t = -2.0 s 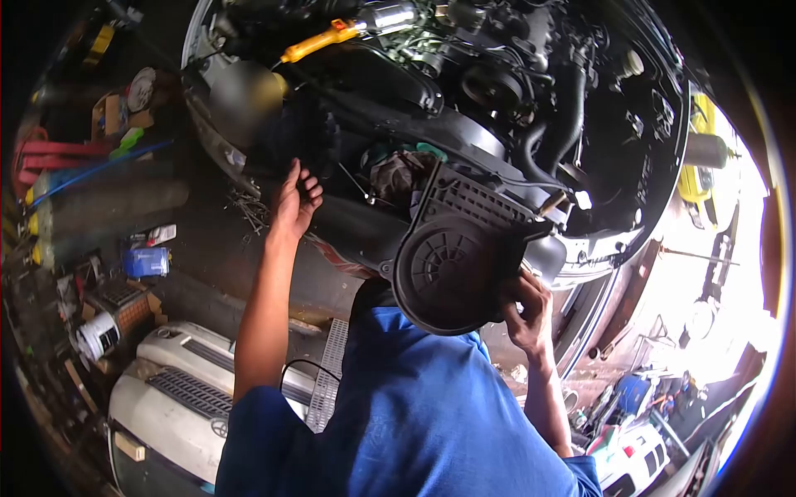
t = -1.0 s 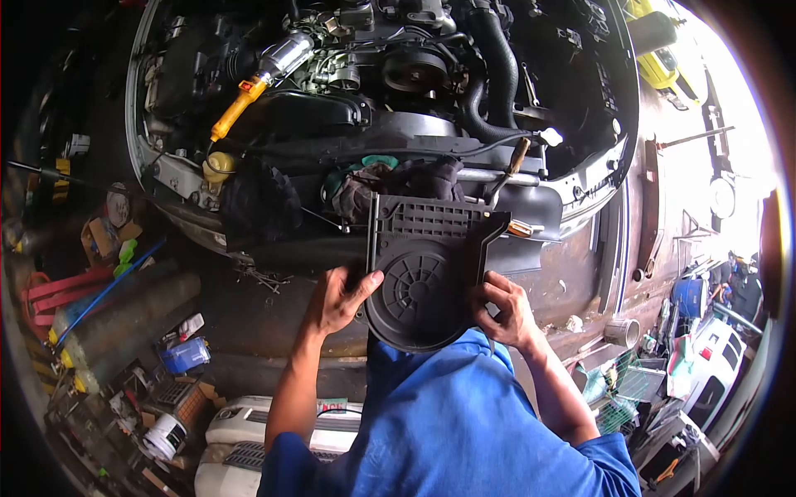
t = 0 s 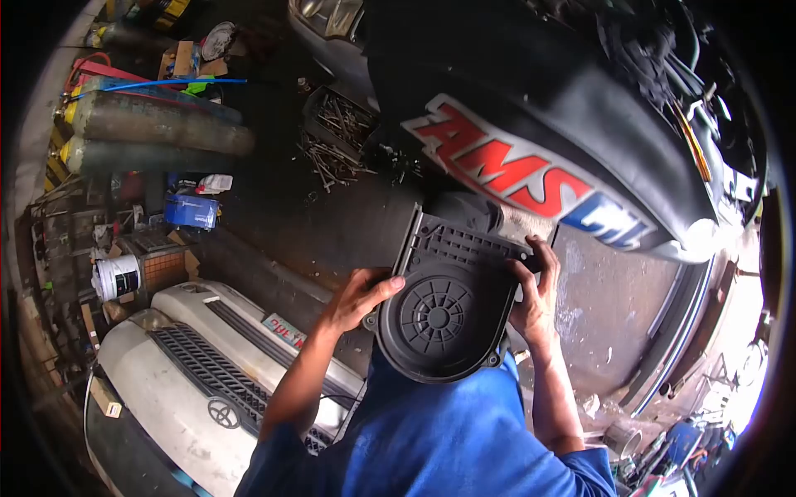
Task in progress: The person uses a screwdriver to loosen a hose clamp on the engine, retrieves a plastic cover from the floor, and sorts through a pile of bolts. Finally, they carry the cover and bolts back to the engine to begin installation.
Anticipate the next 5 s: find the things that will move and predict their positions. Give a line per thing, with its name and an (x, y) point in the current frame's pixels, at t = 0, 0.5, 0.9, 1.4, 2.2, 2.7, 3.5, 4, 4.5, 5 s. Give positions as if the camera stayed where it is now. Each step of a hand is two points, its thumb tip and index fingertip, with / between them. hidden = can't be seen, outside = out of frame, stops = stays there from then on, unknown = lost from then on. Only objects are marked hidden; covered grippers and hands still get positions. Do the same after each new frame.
black plastic timing cover: (448, 298) (392, 334) (341, 283) (359, 214) (350, 209) stops
left hand: (398, 278)/(390, 295) (330, 377)/(322, 353) (308, 324)/(298, 314) (342, 232)/(341, 228) (351, 233)/(346, 230) (351, 222)/(346, 221) (346, 221)/(340, 223) (344, 224)/(339, 226) (347, 221)/(342, 223) (350, 220)/(344, 222)
right hand: (500, 285)/(509, 260) (454, 339)/(451, 313) (391, 285)/(388, 258) (381, 212)/(382, 206) (385, 185)/(390, 175) (395, 181)/(396, 173) (393, 185)/(397, 177) (399, 175)/(404, 164) (389, 177)/(397, 171) (402, 176)/(401, 174)

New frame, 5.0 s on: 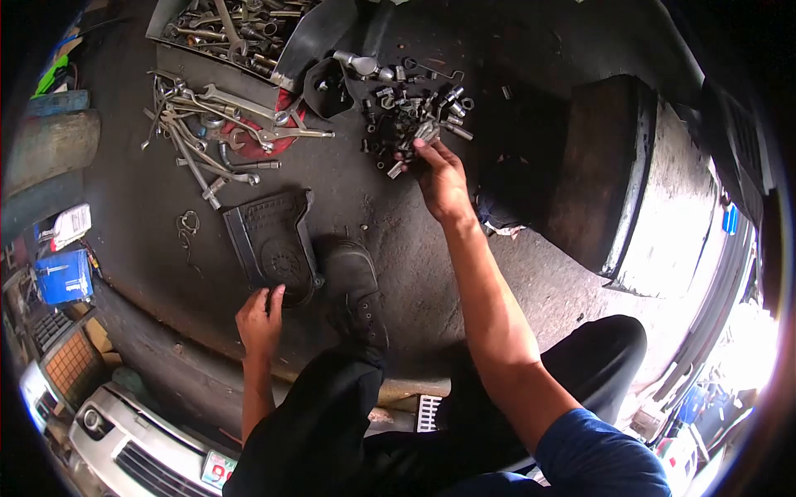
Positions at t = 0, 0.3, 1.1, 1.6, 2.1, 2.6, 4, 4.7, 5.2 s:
clump of bolts and nuts: (417, 130) (417, 150) (386, 204) (389, 204) (424, 129) (405, 117) stops
small set of long and short bolts: hidden hidden hidden hidden (302, 226) (296, 234) (251, 252) (273, 271) (282, 273)
left hand: (279, 290)/(268, 293) (281, 287)/(269, 290) (380, 228)/(363, 201) (348, 199)/(363, 211) (292, 206)/(318, 203) (273, 214)/(304, 211) (235, 247)/(261, 257) (252, 263)/(280, 238) (272, 269)/(275, 254)
right hand: (419, 139)/(408, 134) (432, 157)/(412, 145) (406, 211)/(388, 191) (400, 216)/(385, 202) (432, 156)/(442, 133) (425, 199)/(424, 190) (391, 177)/(422, 133) (392, 186)/(408, 138) (400, 202)/(419, 168)

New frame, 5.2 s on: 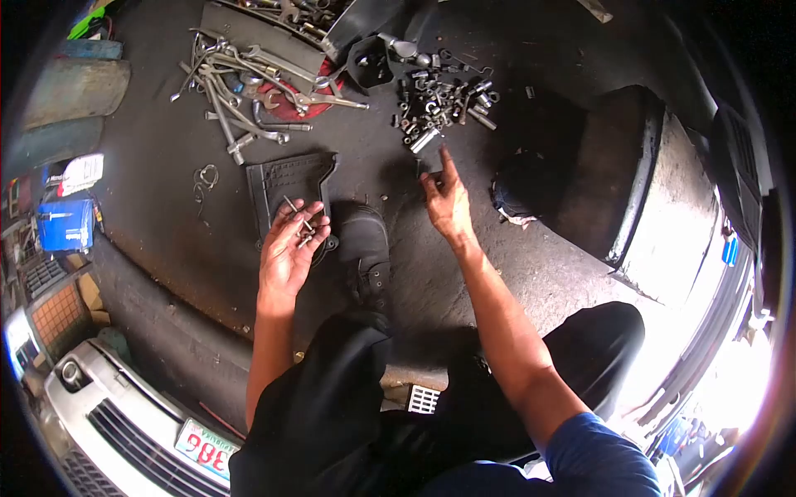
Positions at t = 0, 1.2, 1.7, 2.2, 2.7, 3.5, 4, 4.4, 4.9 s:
clump of bolts and nuts: (438, 99) (438, 99) (438, 99) (440, 95) (465, 99) (478, 128) (479, 135) (479, 133) (470, 100)
small set of long and short bolts: (302, 224) (297, 223) (299, 221) (295, 228) (287, 233) stops
left hand: (293, 218)/(299, 204) (283, 212)/(296, 207) (285, 209)/(299, 204) (280, 216)/(292, 211) (271, 222)/(284, 217) unknown
right hand: (424, 174)/(445, 146) (398, 149)/(429, 110) (413, 154)/(431, 118) (418, 117)/(432, 91) (478, 109)/(473, 106) (491, 145)/(477, 134) (489, 153)/(476, 141) (489, 151)/(479, 142) (494, 119)/(491, 110)

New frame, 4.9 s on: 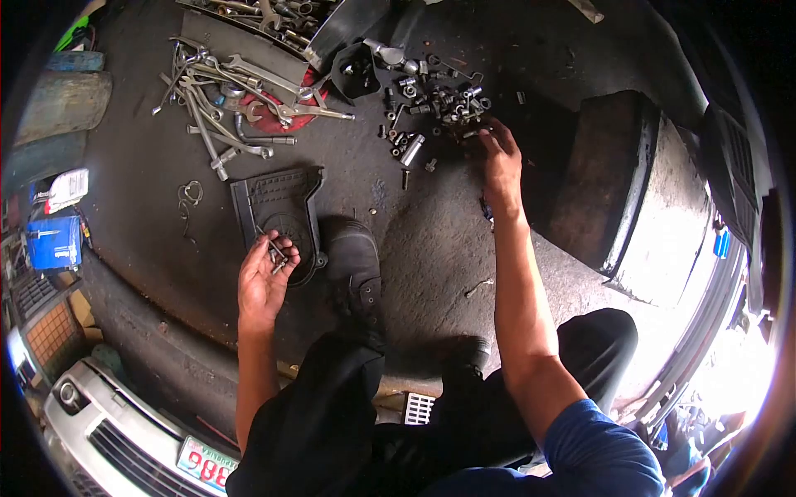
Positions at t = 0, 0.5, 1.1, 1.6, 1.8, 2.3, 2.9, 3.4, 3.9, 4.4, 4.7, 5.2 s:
clump of bolts and nuts: (465, 121) (463, 107) (463, 107) (463, 107) (463, 107) (446, 111) (462, 126) (457, 126) (425, 163) (407, 167) (408, 161) (446, 96)
right hand: (485, 129)/(481, 119) (467, 142)/(481, 125) (400, 171)/(407, 141) (413, 168)/(413, 150) (421, 152)/(430, 126) (428, 125)/(434, 119) (460, 128)/(441, 121) (462, 132)/(445, 123) (437, 171)/(427, 164) (422, 173)/(415, 166) (426, 166)/(417, 158) (491, 113)/(491, 101)

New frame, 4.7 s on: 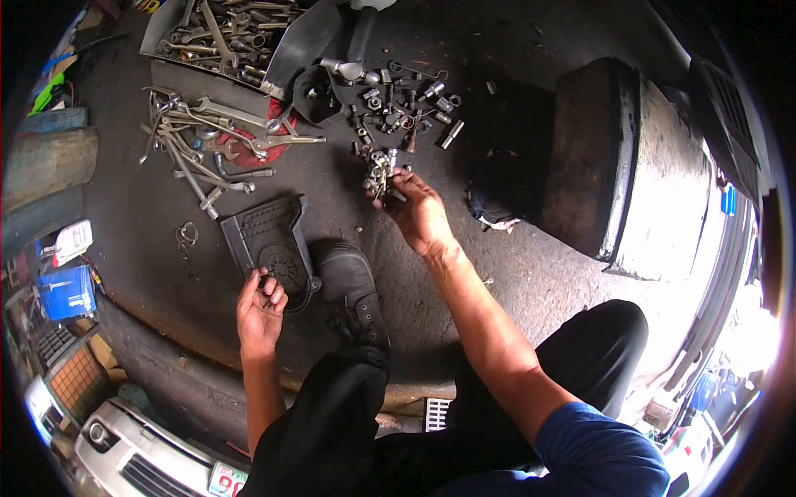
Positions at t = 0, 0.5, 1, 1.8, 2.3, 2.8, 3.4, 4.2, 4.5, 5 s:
clump of bolts and nuts: (379, 176) (411, 101) stops
right hand: (399, 178)/(390, 171) (456, 112)/(457, 98) (405, 199)/(405, 198) (400, 183)/(407, 161) (387, 191)/(392, 172) (375, 192)/(379, 171) (371, 189)/(380, 166) (368, 212)/(374, 189) (383, 178)/(396, 146) (395, 154)/(405, 123)

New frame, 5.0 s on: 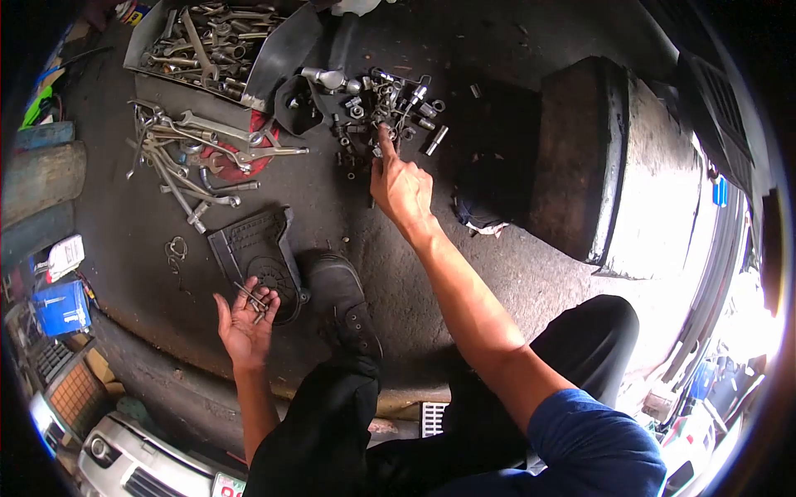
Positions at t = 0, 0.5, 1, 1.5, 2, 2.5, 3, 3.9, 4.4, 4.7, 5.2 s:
clump of bolts and nuts: (391, 102) (391, 102) (391, 102) (391, 102) (391, 102) (403, 98) (420, 151) (431, 122) (391, 126) stops
small set of long and short bolts: (255, 302) (255, 304) (262, 289) (264, 292) (271, 284) (266, 293) (264, 295) (264, 309) (259, 317) (238, 316) (229, 321)
single metal bolt: hidden hidden (398, 142) (361, 212) hidden hidden hidden hidden hidden hidden hidden
left hand: (214, 294)/(253, 279) (213, 296)/(253, 280) (213, 282)/(263, 262) (218, 285)/(266, 265) (222, 274)/(274, 257) (219, 286)/(267, 267) (218, 288)/(265, 270) (239, 283)/(255, 301) (238, 285)/(260, 301) (226, 294)/(244, 307) (206, 307)/(229, 307)
right hand: (378, 164)/(388, 131) (394, 120)/(402, 110) (395, 142)/(391, 140) (371, 210)/(364, 204) (397, 142)/(412, 127) (394, 102)/(404, 97) (427, 166)/(418, 156) (443, 138)/(433, 127) (426, 160)/(423, 171) (417, 167)/(422, 170) (417, 162)/(426, 196)

